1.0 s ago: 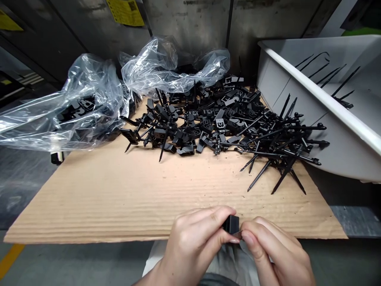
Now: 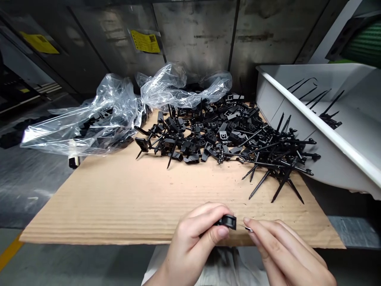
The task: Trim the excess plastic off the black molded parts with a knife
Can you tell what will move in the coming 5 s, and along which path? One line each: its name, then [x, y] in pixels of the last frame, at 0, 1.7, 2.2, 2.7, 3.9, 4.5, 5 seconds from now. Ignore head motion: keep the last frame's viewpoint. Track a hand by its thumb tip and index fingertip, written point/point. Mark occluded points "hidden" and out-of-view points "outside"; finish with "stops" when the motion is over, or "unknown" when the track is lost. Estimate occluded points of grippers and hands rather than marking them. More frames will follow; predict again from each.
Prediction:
utility knife with white and black handle: [249, 230] [245, 247] [254, 234] [249, 236] [255, 240] [251, 237] [268, 239]
black molded part with curved hook end: [227, 222] [231, 236] [232, 232] [233, 234] [234, 227] [235, 231] [241, 238]
left hand: [226, 226]/[239, 223] [232, 237]/[247, 241] [224, 231]/[237, 223] [226, 232]/[238, 230] [228, 231]/[243, 233] [231, 234]/[243, 250] [237, 239]/[252, 246]
right hand: [257, 241]/[245, 227] [246, 251]/[235, 272] [258, 245]/[246, 234] [257, 245]/[242, 236] [258, 252]/[244, 231] [251, 244]/[243, 240] [248, 238]/[252, 244]

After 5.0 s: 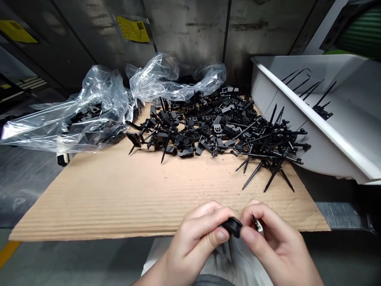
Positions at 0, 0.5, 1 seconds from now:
utility knife with white and black handle: [258, 226] [269, 231] [283, 252]
black molded part with curved hook end: [232, 226] [228, 225] [226, 217]
left hand: [228, 227]/[243, 233] [226, 228]/[242, 236] [222, 217]/[237, 224]
right hand: [239, 226]/[242, 231] [243, 218]/[234, 213] [249, 244]/[248, 223]

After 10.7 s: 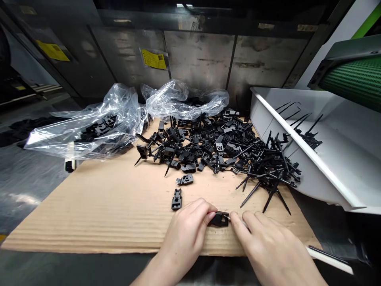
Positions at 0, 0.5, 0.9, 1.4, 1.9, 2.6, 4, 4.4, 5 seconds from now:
utility knife with white and black handle: [310, 251] [282, 238] [313, 246] [276, 239] [244, 232] [236, 227] hidden [238, 236] [239, 237]
flat black molded part with square hole: [220, 219] [220, 218] [219, 220] [226, 224] [219, 216] [223, 218] [225, 233] stops
left hand: [210, 211]/[216, 221] [210, 211]/[216, 221] [210, 211]/[217, 222] [226, 221]/[228, 204] [218, 216]/[226, 222] [217, 220]/[229, 220] [223, 221]/[226, 245] [226, 226]/[229, 251] [221, 229]/[232, 237]
right hand: [259, 235]/[234, 216] [251, 233]/[233, 221] [257, 235]/[237, 228] unknown

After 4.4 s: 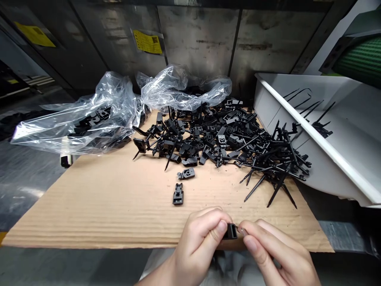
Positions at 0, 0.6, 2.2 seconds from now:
utility knife with white and black handle: [242, 231] [243, 233] [248, 224]
flat black molded part with square hole: [230, 231] [232, 228] [231, 220]
left hand: [230, 223]/[233, 247] [224, 224]/[237, 233] [230, 221]/[245, 215]
right hand: [246, 239]/[237, 238] [250, 242]/[237, 236] [255, 240]/[247, 225]

